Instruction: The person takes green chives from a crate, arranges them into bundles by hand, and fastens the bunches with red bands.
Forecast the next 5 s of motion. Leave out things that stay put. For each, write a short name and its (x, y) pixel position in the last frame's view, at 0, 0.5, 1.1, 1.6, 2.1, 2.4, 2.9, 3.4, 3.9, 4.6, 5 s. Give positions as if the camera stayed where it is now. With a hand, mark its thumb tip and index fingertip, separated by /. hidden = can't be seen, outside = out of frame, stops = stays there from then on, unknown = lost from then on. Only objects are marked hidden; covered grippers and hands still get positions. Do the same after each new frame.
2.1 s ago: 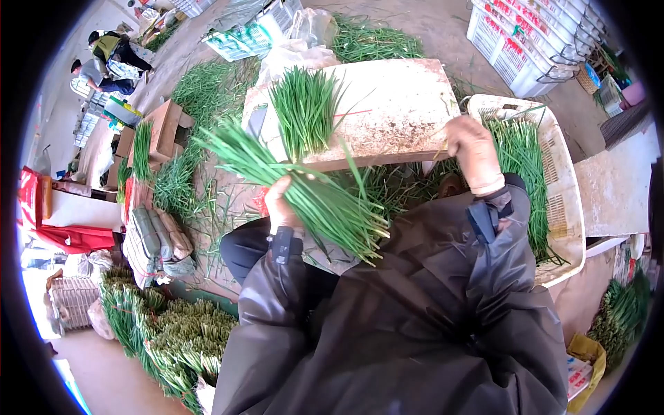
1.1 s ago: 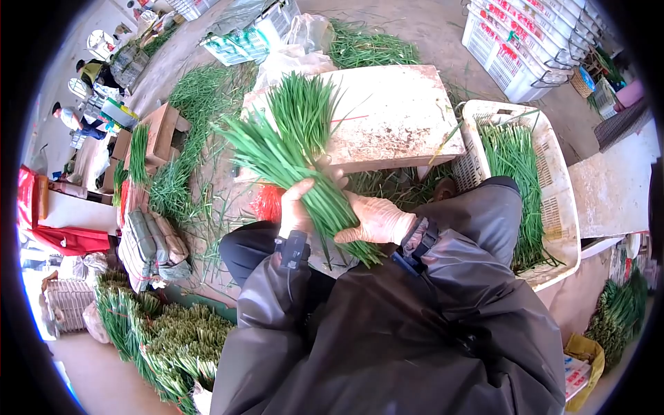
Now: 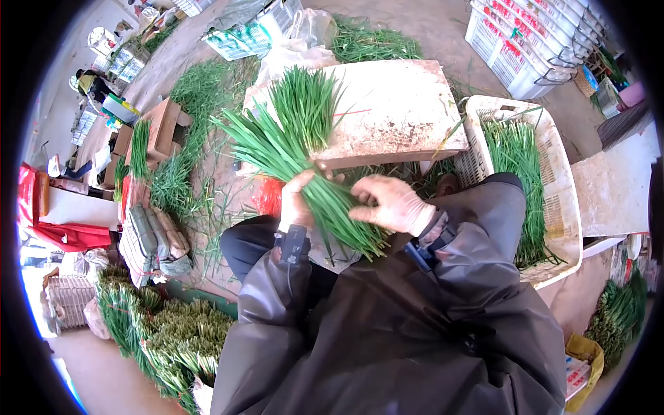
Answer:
bunch of green chives: (305, 181) (306, 178) (307, 179) (307, 179) (331, 152) (376, 159) (393, 143) (360, 140) stops
left hand: (311, 172)/(312, 161) (312, 171)/(317, 161) (309, 172)/(324, 161) (309, 168)/(318, 159) (339, 155)/(334, 142) (346, 151)/(344, 116) (344, 169)/(360, 163) (367, 175)/(374, 175) (365, 180)/(372, 177) (370, 176)/(375, 177) (371, 181)/(376, 180)
right hand: (356, 211)/(360, 197) (362, 208)/(360, 198) (363, 198)/(367, 192) (343, 206)/(349, 176) (334, 219)/(346, 158) (363, 181)/(355, 165) (391, 144)/(376, 132) (370, 137)/(366, 142) (380, 167)/(374, 164) (369, 168)/(369, 162) (378, 172)/(386, 165)

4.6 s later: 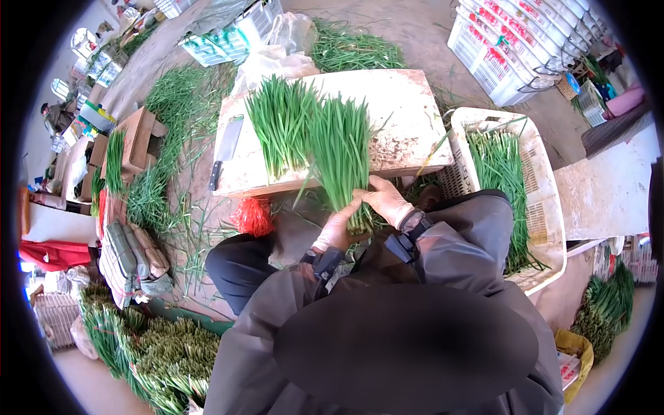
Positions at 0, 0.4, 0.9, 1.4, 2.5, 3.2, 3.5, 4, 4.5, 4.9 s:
left hand: (356, 200)/(360, 199) (356, 203)/(360, 201) (351, 197)/(359, 198) (356, 204)/(360, 201) (352, 206)/(357, 203) (357, 206)/(360, 202) (358, 214)/(361, 208) (355, 215)/(359, 213) (341, 214)/(355, 208) (334, 213)/(354, 206)
right hand: (354, 190)/(354, 183) (364, 194)/(370, 185) (361, 193)/(364, 189) (374, 200)/(380, 196) (364, 212)/(363, 211) (361, 215)/(361, 195) (373, 214)/(364, 191) (371, 202)/(383, 197) (366, 202)/(361, 194) (361, 202)/(372, 193)

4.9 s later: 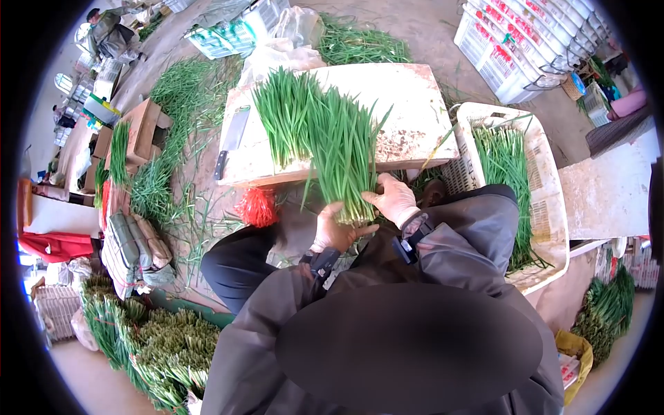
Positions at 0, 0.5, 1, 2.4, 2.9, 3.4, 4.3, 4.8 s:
bunch of green chives: (344, 159) (346, 159) (344, 158) (351, 158) (359, 155) (356, 155) (355, 154) (354, 147)
left hand: (340, 202)/(359, 196) (339, 202)/(360, 198) (336, 202)/(355, 196) (349, 196)/(362, 195) (360, 194)/(368, 193) (353, 196)/(365, 197) (352, 205)/(360, 204) (360, 205)/(365, 210)
right hand: (366, 193)/(378, 183) (365, 221)/(363, 202) (359, 227)/(358, 218) (370, 190)/(366, 189) (378, 185)/(370, 185) (369, 188)/(366, 185) (368, 193)/(364, 180) (365, 204)/(363, 189)

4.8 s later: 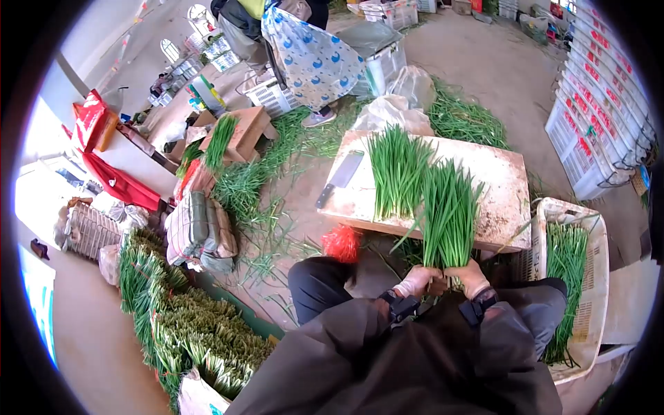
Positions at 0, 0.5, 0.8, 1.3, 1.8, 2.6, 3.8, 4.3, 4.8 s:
bunch of green chives: (449, 220) (450, 222) (452, 223) (455, 222) (447, 220) (453, 217) (481, 169) (464, 164) (471, 163)
left hand: (440, 271)/(442, 276) (449, 281)/(446, 285) (449, 282)/(446, 286) (432, 254)/(439, 270) (445, 258)/(456, 264) (465, 258)/(472, 257) (490, 215)/(489, 194) (480, 194)/(476, 176) (476, 188)/(471, 171)
right hand: (445, 271)/(447, 258) (445, 272)/(443, 264) (442, 273)/(440, 268) (453, 267)/(452, 262) (444, 274)/(444, 262) (452, 271)/(450, 262) (470, 228)/(469, 204) (468, 203)/(469, 189) (471, 200)/(469, 186)

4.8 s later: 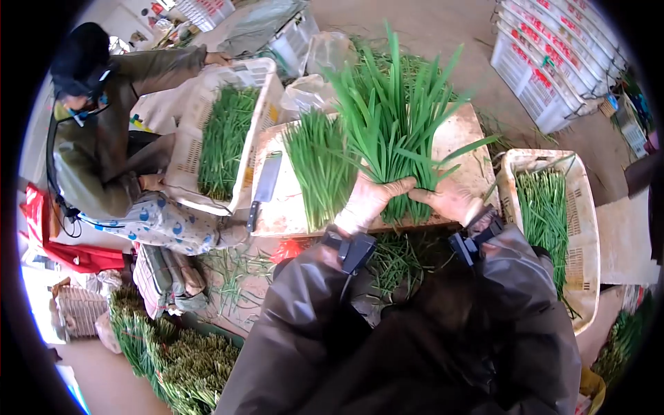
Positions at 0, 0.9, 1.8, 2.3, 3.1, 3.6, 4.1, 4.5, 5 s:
bunch of green chives: (399, 145) (358, 211) (317, 217) (319, 223) (324, 222) (318, 226) (296, 204) (302, 215) (304, 208)
left hand: (412, 181)/(402, 158) (343, 194)/(354, 169) (303, 198)/(308, 186) (304, 213)/(294, 173) (322, 220)/(311, 169) (323, 226)/(311, 177) (273, 189)/(276, 176) (281, 208)/(276, 177) (290, 192)/(296, 180)
right hand: (409, 193)/(405, 173) (421, 233)/(400, 223) (413, 250)/(408, 246) (401, 266)/(395, 258) (398, 262)/(396, 253) (406, 255)/(406, 251) (389, 292)/(394, 266) (365, 276)/(359, 268) (366, 278)/(366, 273)

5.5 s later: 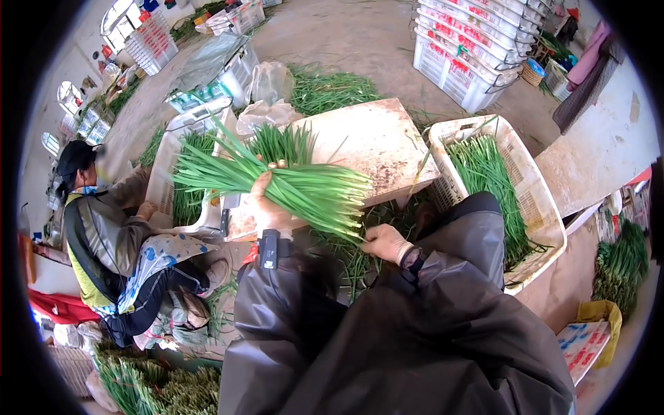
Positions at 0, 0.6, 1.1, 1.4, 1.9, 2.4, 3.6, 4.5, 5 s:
bunch of green chives: (278, 185) (266, 197) (265, 205) (272, 205) (293, 198) (308, 200) (332, 150) (281, 165) (281, 167)
bunch of green chives: (283, 145) (283, 145) (283, 145) (283, 145) (283, 145) (283, 145) (283, 145) (254, 157) (260, 152)
single chive stalk: hidden hidden (364, 235) (402, 178) hidden hidden hidden hidden hidden
left hand: (268, 173)/(261, 157) (242, 186)/(240, 174) (246, 193)/(242, 170) (257, 192)/(260, 170) (288, 194)/(298, 170) (313, 190)/(318, 177) (246, 185)/(249, 186) (269, 179)/(266, 182) (273, 184)/(263, 179)
right hand: (363, 250)/(366, 249) (376, 236)/(378, 233) (387, 237)/(390, 238) (407, 179)/(400, 182) (353, 222)/(351, 218) (327, 241)/(330, 195) (335, 168)/(328, 162) (295, 168)/(305, 159) (291, 179)/(295, 170)

